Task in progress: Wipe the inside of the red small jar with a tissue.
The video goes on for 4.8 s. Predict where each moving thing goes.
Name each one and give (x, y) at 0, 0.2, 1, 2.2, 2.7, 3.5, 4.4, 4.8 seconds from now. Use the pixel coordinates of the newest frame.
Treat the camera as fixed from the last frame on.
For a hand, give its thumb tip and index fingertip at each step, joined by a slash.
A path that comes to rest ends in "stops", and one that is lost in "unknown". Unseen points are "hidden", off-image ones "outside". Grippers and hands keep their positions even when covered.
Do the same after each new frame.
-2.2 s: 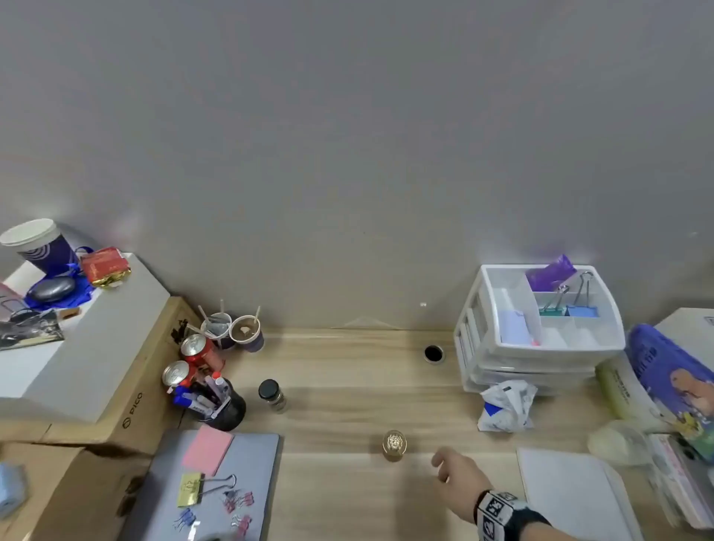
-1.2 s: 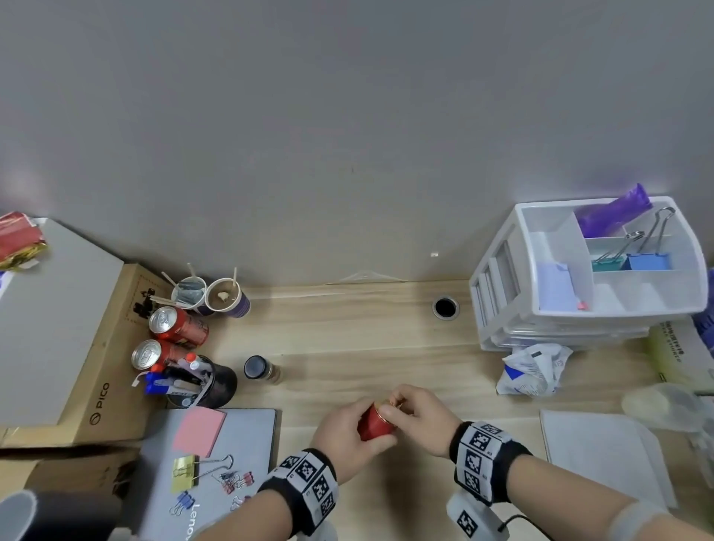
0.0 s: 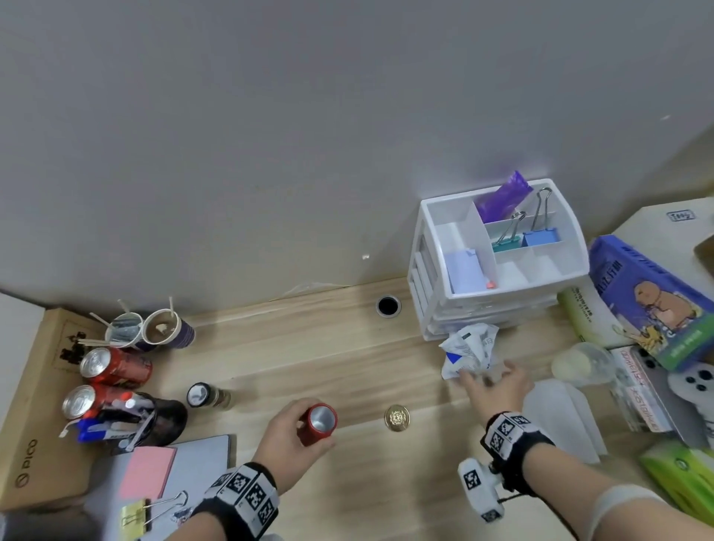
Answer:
small red jar: (318, 423) (320, 422) (330, 401) (322, 409) (317, 405) (314, 411) (320, 404) (323, 404)
crumpled white and blue bag: (470, 350) (469, 348) (402, 425) (343, 453) (339, 438) (339, 430) (343, 434) (345, 438)
left hand: (333, 441)/(326, 411) (338, 440)/(330, 411) (346, 418)/(339, 388) (332, 429)/(335, 397) (335, 423)/(333, 395) stops
right hand: (463, 374)/(502, 364) (463, 361)/(481, 349) (409, 423)/(408, 426) (346, 446)/(348, 442) (343, 433)/(341, 427) (343, 428)/(337, 427) (347, 433)/(346, 429) (349, 439)/(347, 434)

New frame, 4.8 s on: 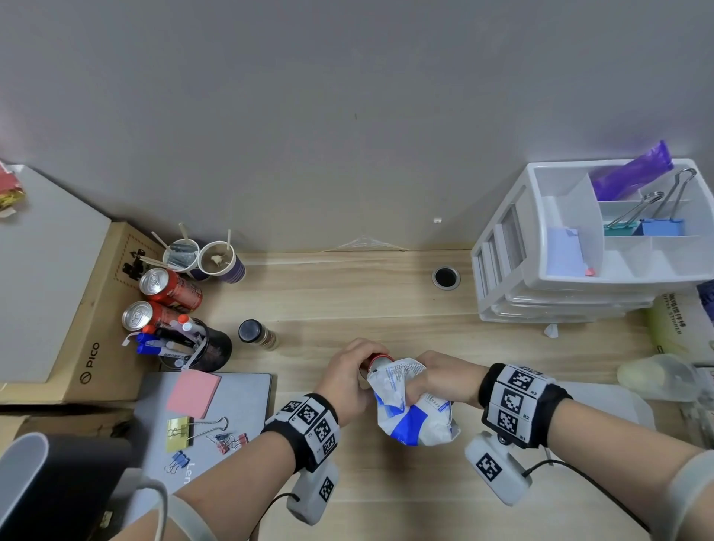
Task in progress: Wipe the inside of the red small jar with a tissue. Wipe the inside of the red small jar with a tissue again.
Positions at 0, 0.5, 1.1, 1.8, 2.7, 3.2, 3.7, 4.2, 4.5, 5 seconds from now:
small red jar: (376, 364) (375, 360) (375, 341) (369, 351) (390, 364) (392, 388) (404, 382) (410, 389) (412, 386) (414, 380)
crumpled white and blue bag: (411, 403) (408, 409) (415, 387) (538, 344) stops
white tissue: (607, 404) (607, 404) (607, 404) (607, 404) (607, 404) (604, 437) (578, 415) (431, 373) (422, 378) (415, 360)
left hand: (386, 382)/(391, 355) (388, 382)/(386, 351) (392, 356)/(384, 331) (388, 367)/(378, 344) (407, 385)/(401, 360) (408, 409)/(402, 383) (422, 405)/(415, 372) (434, 402)/(430, 385) (412, 387)/(413, 373) (424, 393)/(416, 380)
right hand: (406, 404)/(406, 399) (411, 402)/(418, 401) (419, 397)/(415, 382) (537, 358)/(540, 355) (614, 431)/(648, 428) (614, 438)/(628, 433) (530, 389)/(539, 400) (427, 379)/(407, 367) (430, 404)/(405, 380) (418, 384)/(398, 366)

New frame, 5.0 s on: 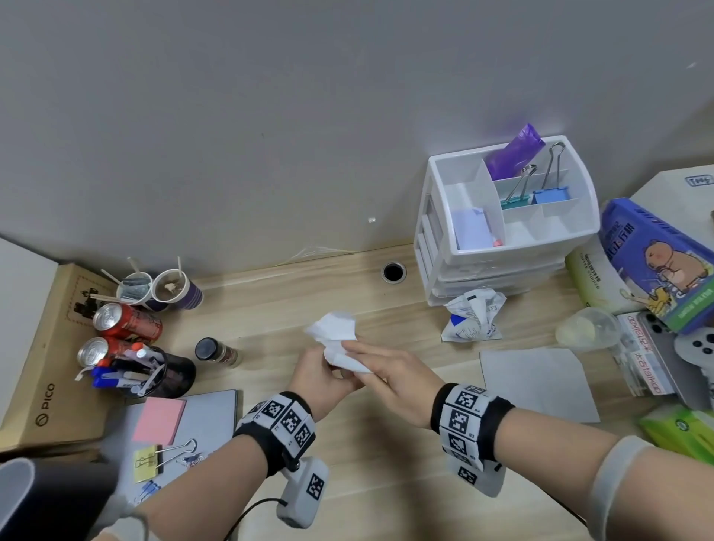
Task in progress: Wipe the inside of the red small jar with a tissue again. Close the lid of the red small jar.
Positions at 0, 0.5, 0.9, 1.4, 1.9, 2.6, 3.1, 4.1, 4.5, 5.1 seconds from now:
small red jar: (357, 365) (359, 360) (356, 360) (338, 353) (354, 362) (336, 371) (326, 374) (331, 366) (335, 371) hidden
gold jar lid: (400, 378) (400, 378) (400, 378) (400, 378) (400, 378) (400, 378) (396, 379) (342, 357) (348, 364) (358, 343)
white tissue: (338, 339) (389, 332) (349, 336) (352, 346) (364, 343) (416, 381) (396, 371) (353, 351) (358, 356) hidden
left hand: (368, 376)/(361, 365) (376, 382)/(376, 350) (374, 372)/(370, 351) (376, 369)/(368, 352) (376, 372)/(371, 345) (353, 388)/(345, 362) (341, 392)/(333, 364) (352, 378)/(349, 367) (352, 384)/(352, 370) (325, 379)/(325, 353)
right hand: (357, 366)/(341, 354) (394, 330)/(391, 317) (370, 338)/(354, 338) (353, 360)/(348, 356) (359, 336)/(355, 328) (406, 341)/(416, 365) (395, 386)/(403, 374) (344, 367)/(343, 362) (346, 374)/(354, 369) (356, 349)/(362, 335)

